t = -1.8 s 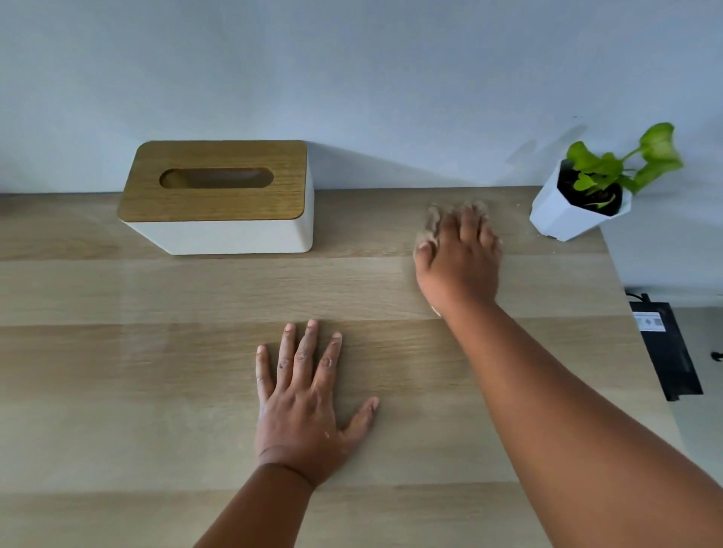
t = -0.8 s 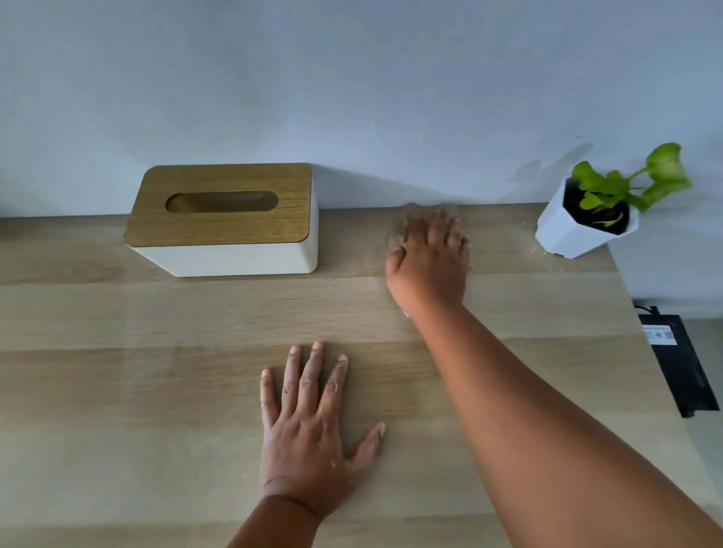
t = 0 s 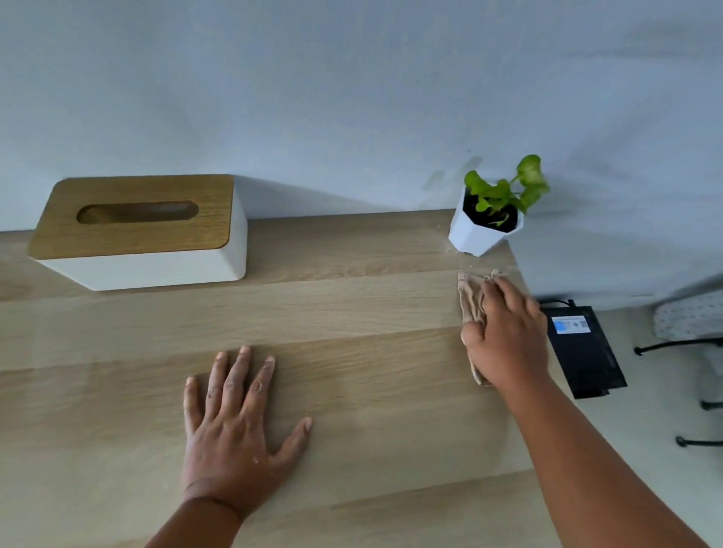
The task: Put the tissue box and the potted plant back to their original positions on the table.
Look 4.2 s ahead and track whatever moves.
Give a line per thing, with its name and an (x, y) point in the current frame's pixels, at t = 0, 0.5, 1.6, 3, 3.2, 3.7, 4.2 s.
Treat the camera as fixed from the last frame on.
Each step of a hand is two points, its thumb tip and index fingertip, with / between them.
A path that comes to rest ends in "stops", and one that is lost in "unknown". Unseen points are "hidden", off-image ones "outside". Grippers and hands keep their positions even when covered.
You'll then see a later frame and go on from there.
beige cleaning cloth: (476, 307) (427, 273) (379, 285) (460, 330) (417, 291) (382, 391) (437, 512)
right hand: (474, 323)/(486, 288) (418, 291)/(439, 262) (373, 312)/(384, 277) (453, 348)/(472, 317) (412, 316)/(421, 280) (366, 435)/(379, 379) outside/(436, 511)

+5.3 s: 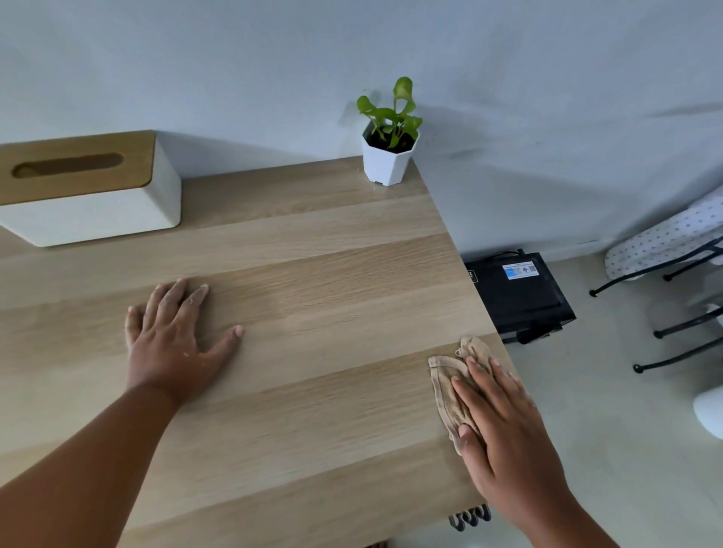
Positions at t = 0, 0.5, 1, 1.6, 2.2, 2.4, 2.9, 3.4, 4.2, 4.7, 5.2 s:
beige cleaning cloth: (459, 389) (455, 395) (438, 364) (438, 364) (438, 364) (438, 364) hidden hidden hidden hidden hidden
green plant in white pot: (389, 148) (389, 148) (389, 148) (389, 148) (390, 146) (379, 149) (292, 170) (221, 169) (203, 170) stops
right hand: (467, 430)/(456, 379) (441, 358)/(445, 341) (371, 258)/(396, 234) (362, 179)/(410, 161) (357, 149)/(409, 133) (347, 153)/(397, 133) (265, 184)/(304, 155) (197, 189)/(235, 148) (179, 192)/(225, 150) (186, 191)/(224, 156) (188, 192)/(225, 155)

